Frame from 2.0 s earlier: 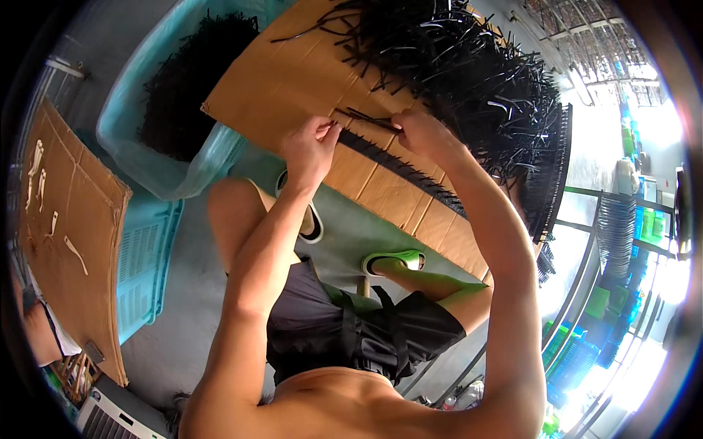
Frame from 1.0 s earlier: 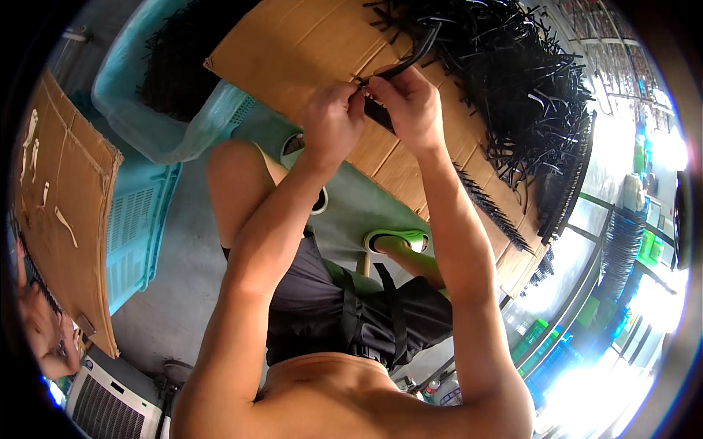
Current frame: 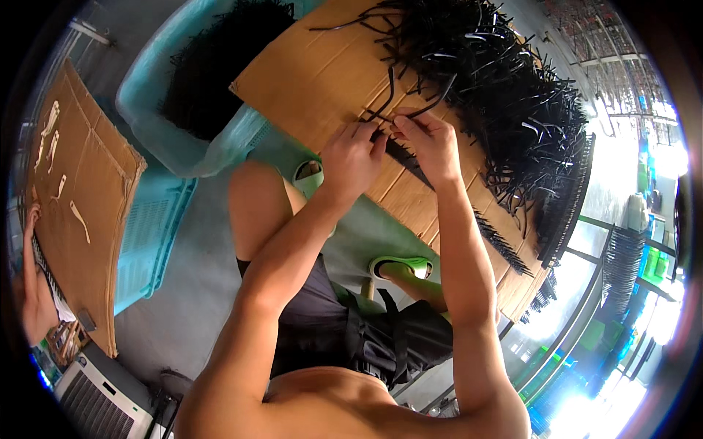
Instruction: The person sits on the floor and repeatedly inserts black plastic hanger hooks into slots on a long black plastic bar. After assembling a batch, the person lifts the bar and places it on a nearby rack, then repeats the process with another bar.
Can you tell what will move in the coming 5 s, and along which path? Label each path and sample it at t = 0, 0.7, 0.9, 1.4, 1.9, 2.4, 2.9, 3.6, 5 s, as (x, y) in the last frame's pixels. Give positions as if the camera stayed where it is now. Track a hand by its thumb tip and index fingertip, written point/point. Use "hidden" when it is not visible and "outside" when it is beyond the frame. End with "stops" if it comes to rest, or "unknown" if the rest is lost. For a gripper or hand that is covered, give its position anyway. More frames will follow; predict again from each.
long black slotted bar: (442, 190) (435, 183) (437, 185) (434, 188) (438, 188) (423, 183) (421, 190) (405, 193) (410, 188)
curved black plastic hook: (387, 97) (380, 96) (385, 97) (381, 93) (375, 94) (347, 75) (348, 78) (322, 80) (336, 78)
curved black plastic hook: (431, 104) (394, 102) (394, 100) (390, 100) (383, 99) (356, 80) (357, 85) (331, 87) (346, 85)
curved black plastic hook: hidden hidden (406, 120) (436, 112) (400, 113) (370, 92) (372, 94) (346, 95) (361, 95)
curved black plastic hook: hidden hidden hidden hidden hidden hidden hidden (397, 139) (414, 144)
left hand: (380, 136)/(374, 130) (374, 135)/(369, 135) (388, 140)/(379, 135) (388, 141)/(384, 142) (387, 142)/(381, 139) (360, 125)/(352, 121) (379, 136)/(373, 133) (358, 142)/(354, 139) (368, 141)/(360, 136)
right hand: (398, 120)/(395, 114) (377, 130)/(383, 124) (416, 119)/(414, 99) (410, 127)/(407, 127) (396, 141)/(395, 132) (458, 85)/(442, 38) (446, 121)/(441, 107) (424, 127)/(428, 121) (414, 140)/(408, 146)

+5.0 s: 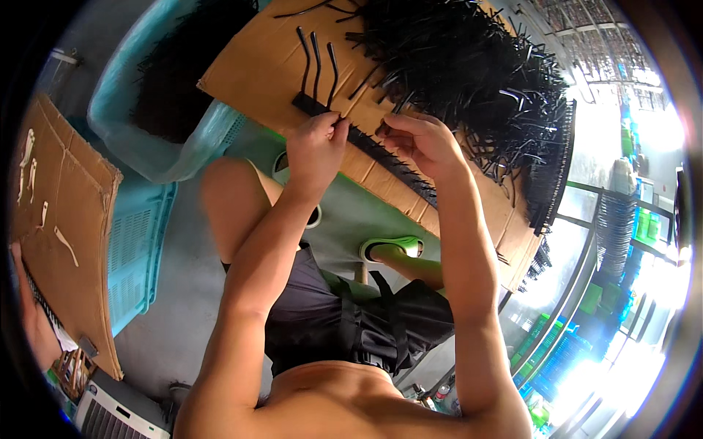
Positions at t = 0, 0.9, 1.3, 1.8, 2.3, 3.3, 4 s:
long black slotted bar: (393, 165) (392, 167) (392, 165) (393, 164) (371, 147) (365, 143) (361, 141)
curved black plastic hook: (306, 60) (303, 60) (307, 58) (301, 58) (271, 43) (257, 37) (256, 41)
curved black plastic hook: (317, 66) (314, 67) (318, 65) (312, 65) (282, 48) (267, 40) (266, 44)
curved black plastic hook: (334, 75) (331, 76) (336, 75) (330, 74) (299, 55) (282, 49) (281, 49)
curved black plastic hook: (393, 119) (354, 88) (358, 86) (353, 85) (321, 64) (302, 57) (303, 55)
curved black plastic hook: hidden (384, 88) (402, 94) (368, 99) (337, 77) (318, 67) (317, 65)
curved black plastic hook: hidden hidden hidden hidden (355, 101) (333, 76) (333, 72)
left hand: (345, 121)/(336, 116) (344, 126)/(336, 127) (356, 128)/(349, 129) (350, 128)/(347, 126) (341, 120)/(333, 119) (333, 117)/(325, 119) (340, 118)/(334, 120)
right hand: (392, 115)/(386, 122) (352, 120)/(355, 119) (365, 116)/(369, 111) (353, 128)/(362, 124) (353, 95)/(361, 92) (400, 75)/(405, 82) (360, 102)/(361, 105)

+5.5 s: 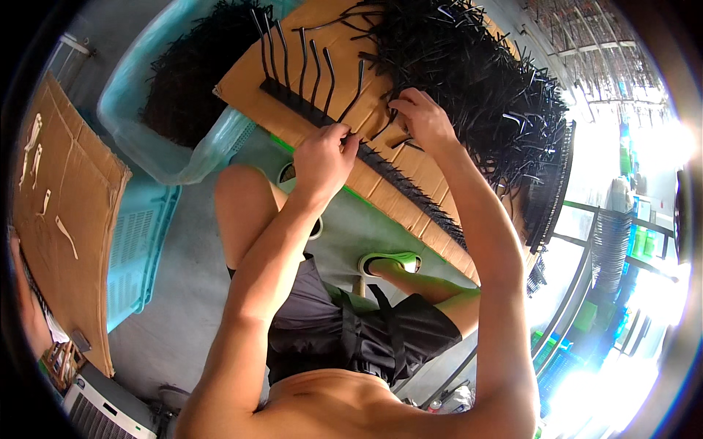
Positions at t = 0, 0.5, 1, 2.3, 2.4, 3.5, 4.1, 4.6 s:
long black slotted bar: (368, 157) (358, 151) (365, 153) (356, 145) (355, 145) (357, 142) (352, 140) (350, 137)
curved black plastic hook: (263, 46) (257, 48) (259, 46) (252, 42) (247, 42) (250, 36) (249, 40) (242, 38)
curved black plastic hook: (271, 49) (266, 50) (267, 47) (260, 44) (256, 44) (258, 39) (258, 43) (251, 40)
curved black plastic hook: (286, 55) (280, 56) (280, 54) (273, 50) (268, 51) (270, 42) (269, 48) (262, 43)
curved black plastic hook: (304, 64) (298, 63) (297, 63) (290, 58) (284, 58) (286, 49) (282, 53) (277, 49)
curved black plastic hook: (317, 74) (312, 74) (311, 73) (303, 67) (297, 67) (299, 56) (296, 59) (290, 55)
curved black plastic hook: (332, 82) (327, 82) (325, 80) (316, 75) (311, 75) (312, 65) (308, 65) (303, 63)
curved black plastic hook: (357, 93) (353, 92) (350, 90) (341, 84) (336, 84) (337, 73) (331, 73) (327, 72)
curved black plastic hook: (387, 123) (399, 93) (383, 112) (358, 99) (352, 98) (352, 88) (347, 89) (343, 86)
curved black plastic hook: hidden hidden hidden (374, 125) (369, 108) (369, 98) (364, 98) (360, 94)
curved black plastic hook: hidden hidden hidden hidden hidden (388, 112) (404, 111) (377, 105)
right hand: (404, 113)/(394, 102) (377, 113)/(376, 110) (359, 129)/(365, 124) (360, 133)/(366, 129) (355, 137)/(360, 130) (383, 126)/(377, 123) (367, 133)/(369, 125) (372, 127)/(368, 117)

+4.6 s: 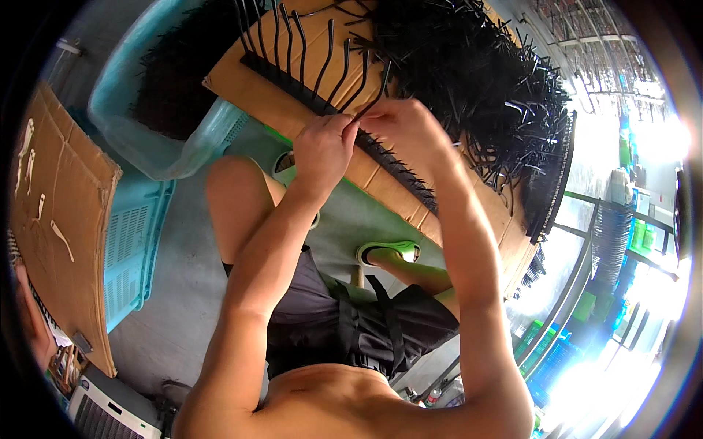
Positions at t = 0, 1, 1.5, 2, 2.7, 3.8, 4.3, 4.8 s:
long black slotted bar: (351, 126) (341, 117) (336, 114) (336, 112) (322, 104) (323, 106) (313, 99) (309, 97)
curved black plastic hook: (241, 24) (239, 20) (227, 7) (229, 13) (216, 4) hidden hidden hidden
curved black plastic hook: (249, 26) (247, 23) (236, 12) (237, 15) (223, 8) hidden hidden hidden
curved black plastic hook: (261, 30) (255, 25) (246, 16) (246, 19) (233, 11) hidden hidden hidden
curved black plastic hook: (277, 35) (269, 29) (259, 21) (258, 22) (244, 16) hidden hidden hidden
curved black plastic hook: (290, 42) (280, 34) (270, 27) (270, 27) (255, 21) (257, 25) (245, 19) (241, 15)
curved black plastic hook: (303, 49) (293, 39) (282, 35) (282, 32) (267, 27) (268, 30) (256, 24) (251, 20)
curved black plastic hook: (328, 59) (316, 47) (303, 42) (304, 39) (285, 34) (285, 35) (271, 29) (268, 26)
curved black plastic hook: (345, 74) (331, 60) (318, 54) (319, 50) (300, 44) (299, 43) (285, 37) (281, 35)
curved black plastic hook: (362, 82) (349, 70) (335, 65) (336, 60) (316, 52) (315, 51) (299, 44) (297, 43)
curved black plastic hook: (380, 93) (367, 80) (354, 75) (355, 69) (334, 62) (332, 59) (315, 51) (311, 51)
curved black plastic hook: hidden (389, 109) (371, 90) (372, 83) (351, 76) (349, 72) (332, 63) (329, 63)
curved black plastic hook: hidden hidden (388, 91) (412, 92) (367, 86) (365, 82) (347, 73) (344, 72)
curved black plastic hook: hidden hidden hidden hidden (386, 70) (397, 111) (366, 87) (365, 86)
curved black plastic hook: hidden hidden hidden hidden hidden hidden (382, 110) (398, 101)
right hand: (375, 116)/(370, 106) (377, 118)/(377, 115) (377, 79)/(372, 82) (385, 107)/(399, 96) (378, 75)/(392, 72) (382, 116)/(386, 106) (382, 103)/(389, 95) (394, 118)/(405, 108)

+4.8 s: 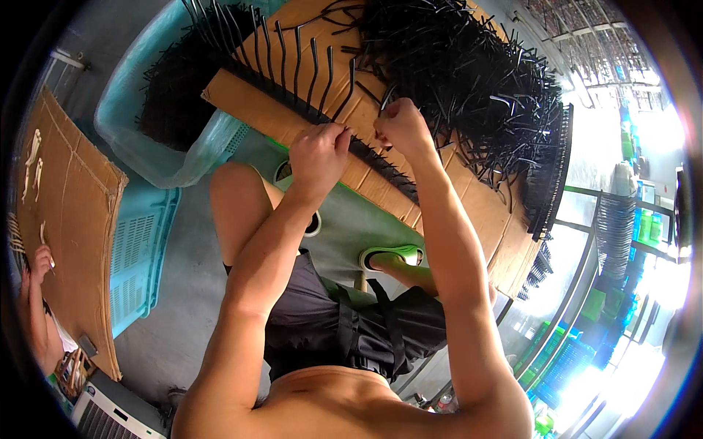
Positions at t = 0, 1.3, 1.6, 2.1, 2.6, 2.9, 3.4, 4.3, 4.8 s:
long black slotted bar: (299, 106) (296, 104) (294, 102) (296, 102) (290, 101) (290, 103) (284, 98) (275, 95) (275, 93)
curved black plastic hook: (256, 42) (240, 40) (241, 39) (244, 37) hidden hidden hidden hidden hidden
curved black plastic hook: (268, 49) (257, 46) (256, 42) (258, 42) (243, 41) (237, 42) hidden hidden hidden
curved black plastic hook: (283, 56) (269, 52) (268, 49) (271, 50) (254, 48) (249, 45) (244, 42) (232, 38) (232, 38)
curved black plastic hook: (298, 63) (284, 56) (283, 55) (284, 56) (268, 53) (261, 48) (255, 45) (243, 41) (242, 41)
curved black plastic hook: (315, 72) (300, 62) (297, 63) (299, 64) (282, 59) (274, 50) (268, 50) (255, 45) (254, 44)
curved black plastic hook: (330, 80) (316, 73) (314, 74) (315, 73) (297, 68) (288, 52) (282, 55) (269, 51) (267, 50)
curved black plastic hook: (350, 92) (331, 83) (329, 83) (330, 81) (312, 76) (306, 59) (298, 63) (281, 57) (281, 56)
curved black plastic hook: (386, 104) (352, 93) (349, 96) (350, 95) (332, 88) (321, 67) (313, 70) (300, 64) (300, 63)
curved black plastic hook: hidden (375, 125) (403, 113) (395, 123) (365, 111) (358, 87) (351, 93) (332, 85) (333, 84)
curved black plastic hook: hidden (370, 103) (365, 109) (366, 107) (349, 100) (341, 76) (334, 81) (315, 76) (316, 75)
curved black plastic hook: hidden hidden hidden hidden hidden (373, 99) (408, 109) (348, 97) (349, 94)
left hand: (350, 132)/(342, 131) (360, 144)/(354, 141) (361, 141)/(355, 142) (357, 143)/(353, 144) (353, 135)/(344, 138) (360, 148)/(349, 137) (359, 141)/(352, 145) (336, 130)/(329, 132) (346, 133)/(338, 134)
right hand: (382, 122)/(393, 111) (370, 120)/(373, 120) (381, 125)/(390, 114) (365, 138)/(373, 133) (386, 91)/(379, 84) (379, 100)/(377, 92) (371, 128)/(374, 127) (374, 101)/(373, 92) (364, 112)/(371, 111)

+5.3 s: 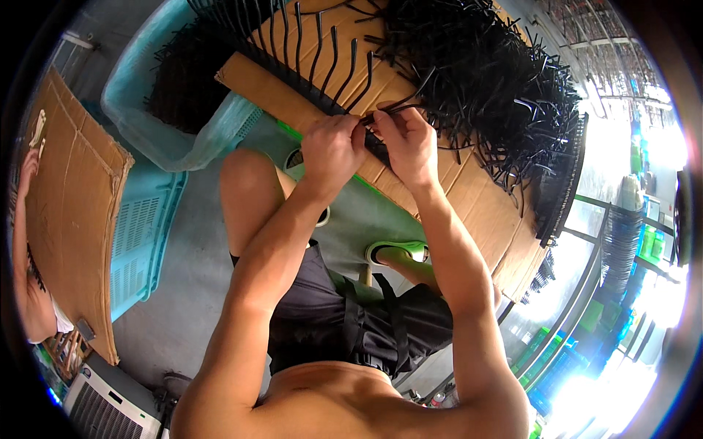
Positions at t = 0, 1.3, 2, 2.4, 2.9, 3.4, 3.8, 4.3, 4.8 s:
curved black plastic hook: (260, 24) (246, 21) (257, 20) (261, 17) (257, 19) hidden hidden hidden hidden
curved black plastic hook: (272, 30) (257, 26) (268, 26) (271, 23) (269, 25) (258, 21) stops
curved black plastic hook: (286, 35) (269, 32) (280, 33) (283, 31) (282, 32) (268, 27) stops
curved black plastic hook: (299, 40) (282, 37) (292, 39) (296, 37) (294, 38) (282, 34) stops
curved black plastic hook: (319, 49) (294, 42) (308, 48) (310, 44) (311, 47) (294, 39) stops
curved black plastic hook: (351, 72) (330, 62) (337, 70) (339, 65) (340, 69) (326, 57) stops
curved black plastic hook: (335, 61) (313, 51) (322, 59) (325, 53) (325, 59) (311, 47) stops
curved black plastic hook: (368, 85) (347, 72) (353, 81) (355, 75) (356, 80) (341, 67) stops
curved black plastic hook: (411, 97) (363, 83) (367, 92) (369, 86) (370, 91) (359, 78) stops
curved black plastic hook: hidden (423, 110) (385, 105) (384, 99) (387, 104) (373, 90) stops
curved black plastic hook: hidden hidden hidden hidden (457, 137) (434, 125) (427, 124) (404, 116) (404, 118)
curved black plastic hook: hidden hidden hidden hidden hidden (445, 122) (441, 121) (415, 113) (441, 138)
left hand: (358, 127)/(355, 124) (369, 134)/(364, 133) (364, 130)/(359, 130) (377, 140)/(370, 133) (381, 143)/(373, 143) (379, 143)/(375, 145) (380, 140)/(375, 141) (377, 141)/(371, 142) (387, 153)/(385, 151)
right hand: (379, 114)/(380, 114) (387, 120)/(388, 118) (370, 130)/(378, 121) (428, 153)/(434, 151) (449, 147)/(455, 143) (405, 137)/(405, 132) (400, 136)/(401, 130) (390, 142)/(395, 133) (408, 144)/(410, 140)

